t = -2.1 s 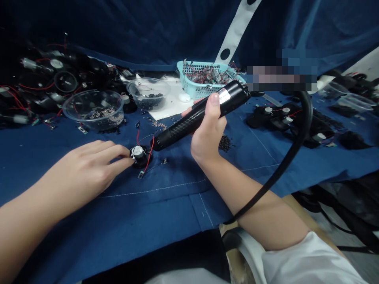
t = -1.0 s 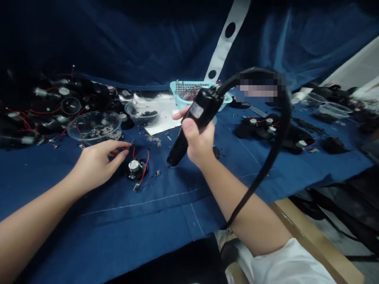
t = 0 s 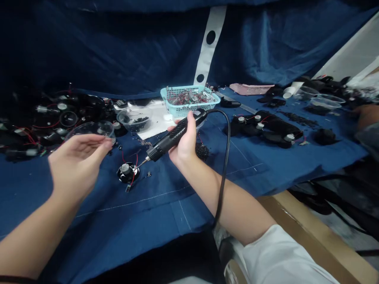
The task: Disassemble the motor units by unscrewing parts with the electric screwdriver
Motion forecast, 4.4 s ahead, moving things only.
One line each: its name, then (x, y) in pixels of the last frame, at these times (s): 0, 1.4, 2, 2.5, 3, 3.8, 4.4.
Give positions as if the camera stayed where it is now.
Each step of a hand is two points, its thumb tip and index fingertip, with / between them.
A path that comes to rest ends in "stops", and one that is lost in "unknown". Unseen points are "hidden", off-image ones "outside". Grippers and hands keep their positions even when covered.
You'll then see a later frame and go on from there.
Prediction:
black corded electric screwdriver: (175, 136) (172, 140) (173, 140) (185, 129) (186, 129) (175, 139) (170, 138)
right hand: (191, 108)/(177, 122) (194, 116)/(175, 127) (193, 117)/(175, 127) (209, 113)/(191, 121) (209, 112)/(194, 120) (191, 113)/(174, 127) (178, 120)/(166, 129)

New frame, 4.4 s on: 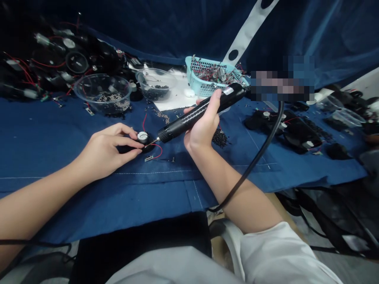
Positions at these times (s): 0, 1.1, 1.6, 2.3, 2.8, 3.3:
black corded electric screwdriver: (200, 113) (198, 113) (202, 113) (173, 77) (127, 69) (142, 74)
round black motor unit with red wires: (143, 140) (144, 141) (145, 141) (141, 140) (137, 145) (136, 146)
left hand: (141, 149)/(142, 147) (143, 147)/(143, 147) (145, 147)/(144, 148) (143, 147)/(144, 150) (143, 152)/(147, 138) (142, 151)/(149, 138)
right hand: (220, 92)/(197, 102) (210, 98)/(192, 97) (212, 103)/(189, 99) (132, 69)/(150, 93) (70, 67)/(111, 89) (83, 66)/(121, 90)

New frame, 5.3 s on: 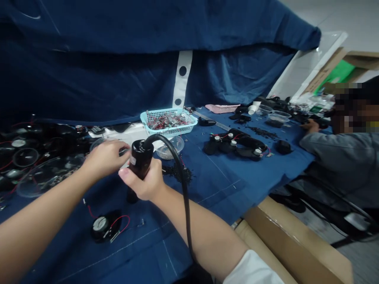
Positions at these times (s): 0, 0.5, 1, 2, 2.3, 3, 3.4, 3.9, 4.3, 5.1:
black corded electric screwdriver: (138, 167) (127, 171) (115, 175) (115, 175) (115, 176) (107, 241) (135, 268) stops
oblong black plastic housing: hidden hidden hidden hidden hidden hidden hidden hidden outside (25, 280)
left hand: (129, 152)/(127, 152) outside outside unknown
right hand: (111, 173)/(121, 162) (124, 170)/(131, 170) (128, 166)/(132, 166) (128, 167)/(133, 165) (131, 164)/(134, 164) (142, 208)/(110, 211) (123, 202)/(114, 198) (23, 166)/(44, 162) outside (129, 208)/(124, 203)

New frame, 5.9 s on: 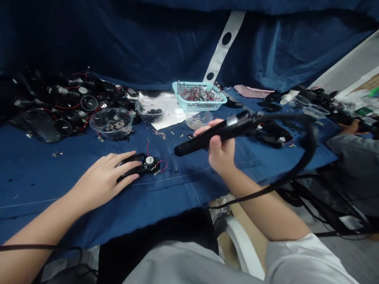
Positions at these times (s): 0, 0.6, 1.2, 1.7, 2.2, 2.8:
black corded electric screwdriver: (214, 134) (222, 127) (267, 147) (279, 156) (272, 162) (232, 154)
oblong black plastic housing: (130, 165) (132, 163) (136, 157) stops
left hand: (135, 175)/(139, 164) (140, 173)/(145, 165) (196, 141)/(193, 142) (196, 142)/(193, 143) (193, 141)/(196, 141) (171, 177)/(170, 176)
right hand: (214, 137)/(209, 126) (231, 120)/(214, 119) (270, 150)/(257, 139) (279, 162)/(263, 148) (276, 166)/(258, 152) (279, 145)/(240, 137)

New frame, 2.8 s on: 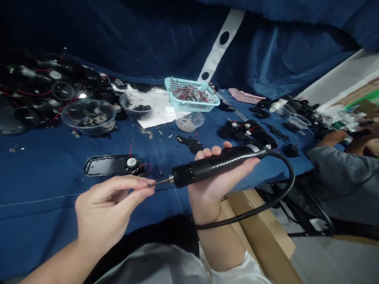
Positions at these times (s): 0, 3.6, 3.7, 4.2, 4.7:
black corded electric screwdriver: (216, 165) (171, 130) (191, 151) (168, 212) (164, 209)
round black motor unit with red wires: (133, 166) (132, 165) (133, 165) (142, 148) (159, 153)
oblong black plastic housing: (109, 166) (121, 167) (123, 168) (130, 161) (148, 168)
left hand: (149, 186)/(146, 187) (131, 176)/(135, 160) (133, 176)/(136, 160) (159, 165)/(150, 137) (163, 165)/(158, 142)
right hand: (264, 158)/(226, 145) (137, 98)/(140, 108) (173, 115)/(162, 122) (140, 229)/(133, 187) (140, 250)/(134, 197)

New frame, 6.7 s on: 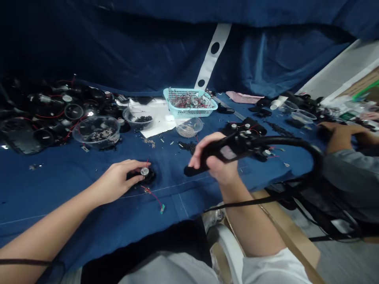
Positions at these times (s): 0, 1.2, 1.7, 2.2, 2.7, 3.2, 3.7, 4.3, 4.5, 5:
black corded electric screwdriver: (219, 152) (185, 147) (179, 152) (179, 151) (178, 151) (179, 152) (179, 151) (180, 152) (197, 143) (191, 132)
round black motor unit with white cap: (146, 174) (134, 181) (134, 181) (134, 181) (134, 181) (134, 181) (136, 182) (136, 181) (143, 176) (158, 166)
red wire with small circuit board: (155, 198) (152, 198) (152, 198) (137, 202) (109, 178) stops
left hand: (144, 174)/(148, 164) (109, 154)/(106, 157) (114, 155)/(113, 156) (125, 208)/(130, 206) (111, 188)/(112, 186) (115, 193)/(118, 194) (135, 193)/(137, 195) (141, 196)/(137, 196) (146, 196)/(147, 186) (139, 140)/(140, 139)
right hand: (208, 161)/(203, 147) (191, 133)/(176, 138) (190, 142)/(172, 142) (187, 142)/(172, 143) (188, 140)/(171, 143) (188, 140)/(171, 142) (187, 140)/(171, 143) (186, 143)/(170, 144) (203, 136)/(186, 136) (183, 135)/(179, 132)

